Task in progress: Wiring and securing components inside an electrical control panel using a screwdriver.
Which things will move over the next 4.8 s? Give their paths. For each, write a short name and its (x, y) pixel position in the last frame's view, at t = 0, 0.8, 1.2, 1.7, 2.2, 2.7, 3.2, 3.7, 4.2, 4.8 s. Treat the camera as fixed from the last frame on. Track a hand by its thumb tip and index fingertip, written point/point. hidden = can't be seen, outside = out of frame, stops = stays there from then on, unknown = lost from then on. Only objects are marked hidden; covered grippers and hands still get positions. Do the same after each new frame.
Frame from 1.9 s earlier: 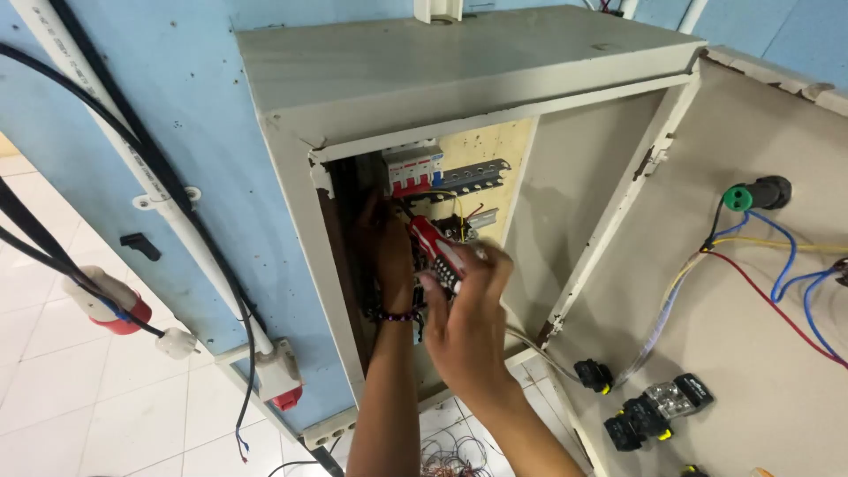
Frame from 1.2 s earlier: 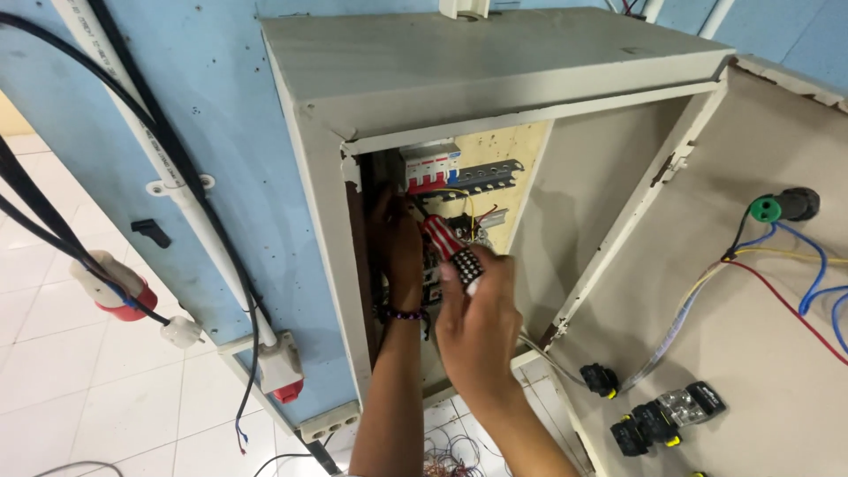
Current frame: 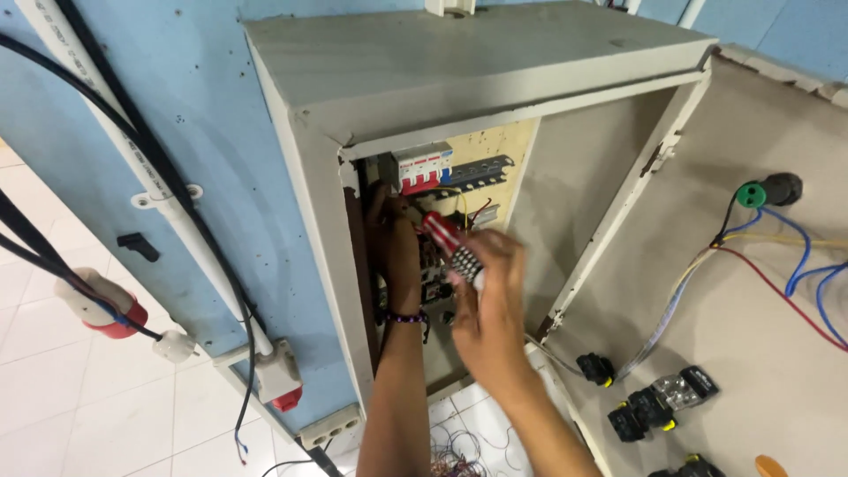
red and white flag-pattern screwdriver: (440, 231) (435, 239) (440, 232) (439, 244) (439, 246) (443, 247) (443, 257) (431, 248) (434, 254) (499, 321)
short red wire: (469, 216) (467, 218) (467, 213) (464, 217) (462, 212) (466, 199) (461, 213) (444, 210) (452, 218) (443, 235)
left hand: (395, 198)/(411, 199) (384, 200)/(401, 209) (393, 196)/(404, 207) (394, 209)/(394, 216) (393, 199)/(401, 210) (416, 212)/(422, 218) (420, 221)/(422, 227) (426, 225)/(438, 230) (409, 234)/(411, 227) (390, 208)/(396, 199)
right hand: (452, 266)/(472, 241) (442, 274)/(465, 258) (444, 263)/(469, 241) (432, 270)/(455, 248) (439, 262)/(453, 261) (442, 263)/(456, 250) (446, 246)/(431, 257) (434, 256)/(421, 255) (430, 268)/(425, 253) (502, 351)/(492, 316)

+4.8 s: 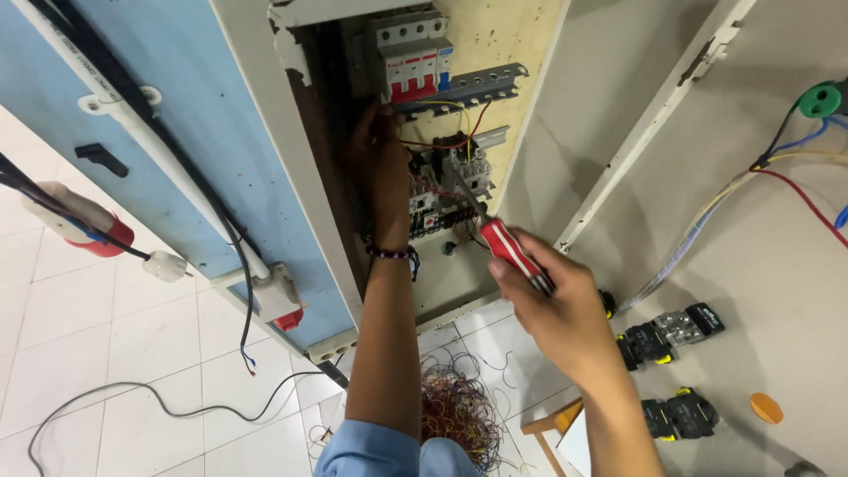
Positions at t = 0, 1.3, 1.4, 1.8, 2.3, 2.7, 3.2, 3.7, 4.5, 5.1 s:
red and white flag-pattern screwdriver: (496, 236) (442, 209) (439, 212) (468, 202) (498, 196) (510, 168) (495, 159) (488, 173) (621, 42) (484, 144)
short red wire: (444, 147) (399, 162) (395, 164) (397, 175) (387, 176) (392, 181) (389, 144) (411, 131) (431, 130) (447, 129)
left hand: (384, 114)/(393, 104) (406, 177)/(409, 176) (401, 176)/(405, 176) (405, 179)/(403, 181) (392, 190)/(387, 184) (399, 203)/(394, 189) (396, 151)/(396, 145) (409, 130)/(409, 131) (430, 130)/(427, 128) (435, 111)/(432, 128)
right hand: (496, 267)/(490, 231) (423, 219)/(429, 213) (422, 219)/(429, 219) (444, 218)/(443, 213) (477, 204)/(483, 206) (497, 176)/(500, 185) (481, 178)/(481, 175) (477, 197)/(485, 197) (573, 36)/(571, 49) (467, 134)/(471, 119)

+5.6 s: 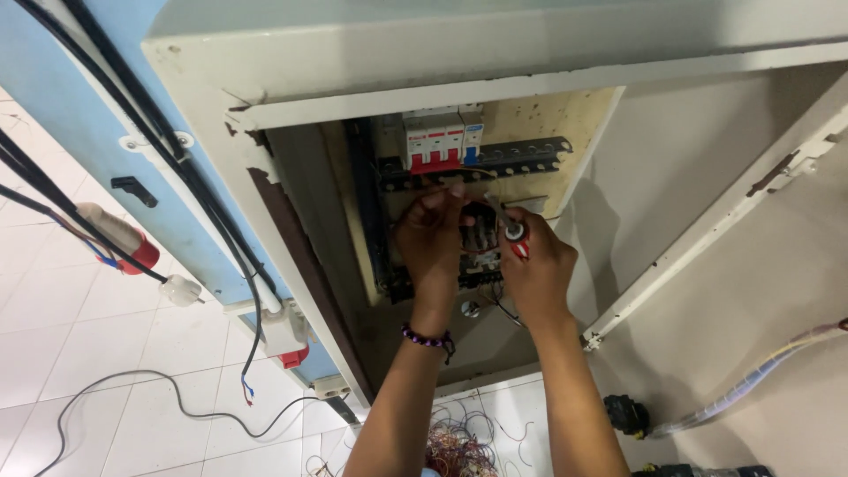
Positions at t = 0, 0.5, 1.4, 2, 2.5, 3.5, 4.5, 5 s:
red and white flag-pattern screwdriver: (515, 236) (524, 190) (532, 180) (531, 199) (535, 203) (529, 245) (531, 299) (527, 347)
short red wire: (470, 199) (484, 185) (478, 174) (474, 169) (475, 168) (467, 171) stops
left hand: (458, 182)/(457, 194) (474, 178)/(471, 183) (484, 181)/(484, 184) (435, 224)/(419, 201) (490, 225)/(497, 219) (498, 227)/(495, 222) (487, 216)/(488, 211) (493, 221)/(492, 219)
right hand: (500, 220)/(510, 214) (516, 187)/(512, 213) (517, 189)/(511, 203) (506, 218)/(497, 213) (507, 221)/(501, 208) (496, 248)/(497, 245) (510, 311)/(513, 297) (521, 387)/(533, 352)

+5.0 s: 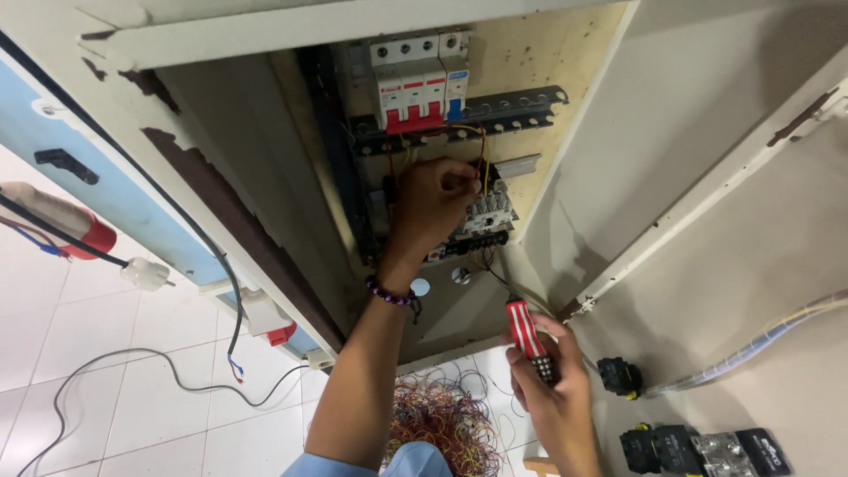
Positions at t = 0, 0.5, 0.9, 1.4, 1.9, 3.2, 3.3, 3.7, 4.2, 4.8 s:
red and white flag-pattern screwdriver: (518, 315) (509, 278) (505, 276) (506, 274) (508, 274) (508, 266) (512, 263) stops
right hand: (512, 356)/(524, 320) (506, 319)/(528, 279) (509, 312)/(522, 272) (513, 311)/(520, 277) (527, 299)/(519, 292) (513, 309)/(539, 293) (521, 309)/(549, 290) (522, 311)/(554, 294) (516, 310)/(537, 295) (525, 306)/(547, 294)

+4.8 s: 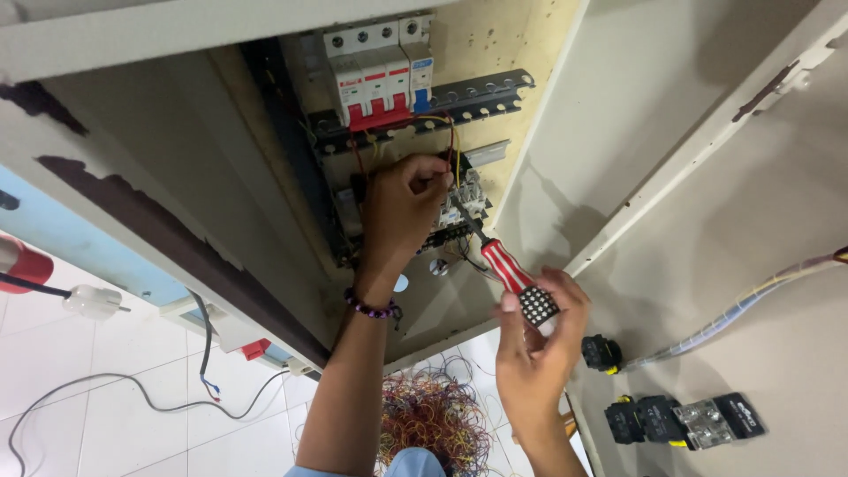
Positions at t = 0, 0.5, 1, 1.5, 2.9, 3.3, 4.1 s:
right hand: (510, 300)/(531, 285) (515, 295)/(531, 281) (511, 297)/(532, 283) (509, 295)/(529, 279) (513, 298)/(530, 279) (493, 318)/(534, 294) (493, 323)/(536, 300)

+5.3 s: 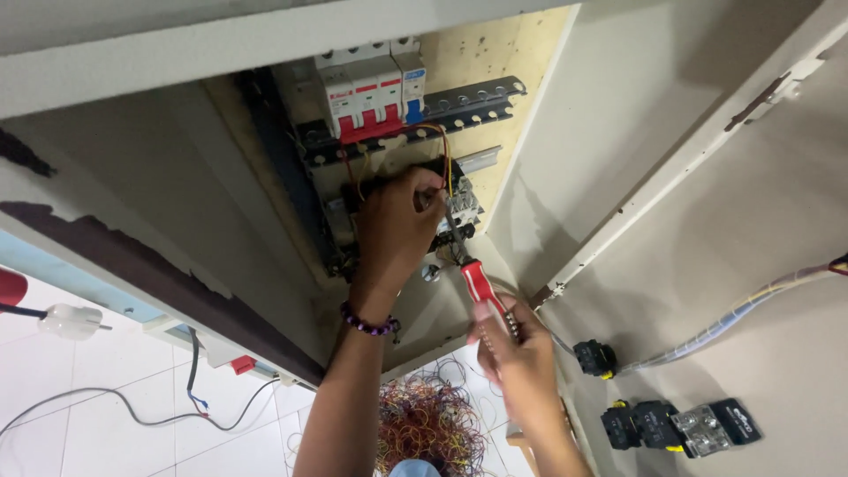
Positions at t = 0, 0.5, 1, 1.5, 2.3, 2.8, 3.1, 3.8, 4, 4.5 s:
red and white flag-pattern screwdriver: (473, 276) (473, 274) (472, 273) (470, 275) (471, 275) (488, 294) (542, 298) (473, 198) (476, 198) (441, 187)
left hand: (440, 198)/(443, 186) (439, 194)/(441, 186) (436, 194)/(440, 186) (436, 196)/(440, 187) (437, 196)/(441, 186) (436, 194)/(440, 184) (391, 195)/(392, 177) (334, 143)/(354, 151) (339, 139)/(353, 155) (350, 132)/(364, 165)
right hand: (488, 306)/(477, 303) (487, 292)/(464, 287) (498, 287)/(459, 281) (487, 291)/(468, 290) (488, 296)/(466, 280) (497, 310)/(473, 295) (495, 293)/(497, 290) (424, 199)/(424, 187) (426, 197)/(427, 186) (403, 181)/(397, 161)

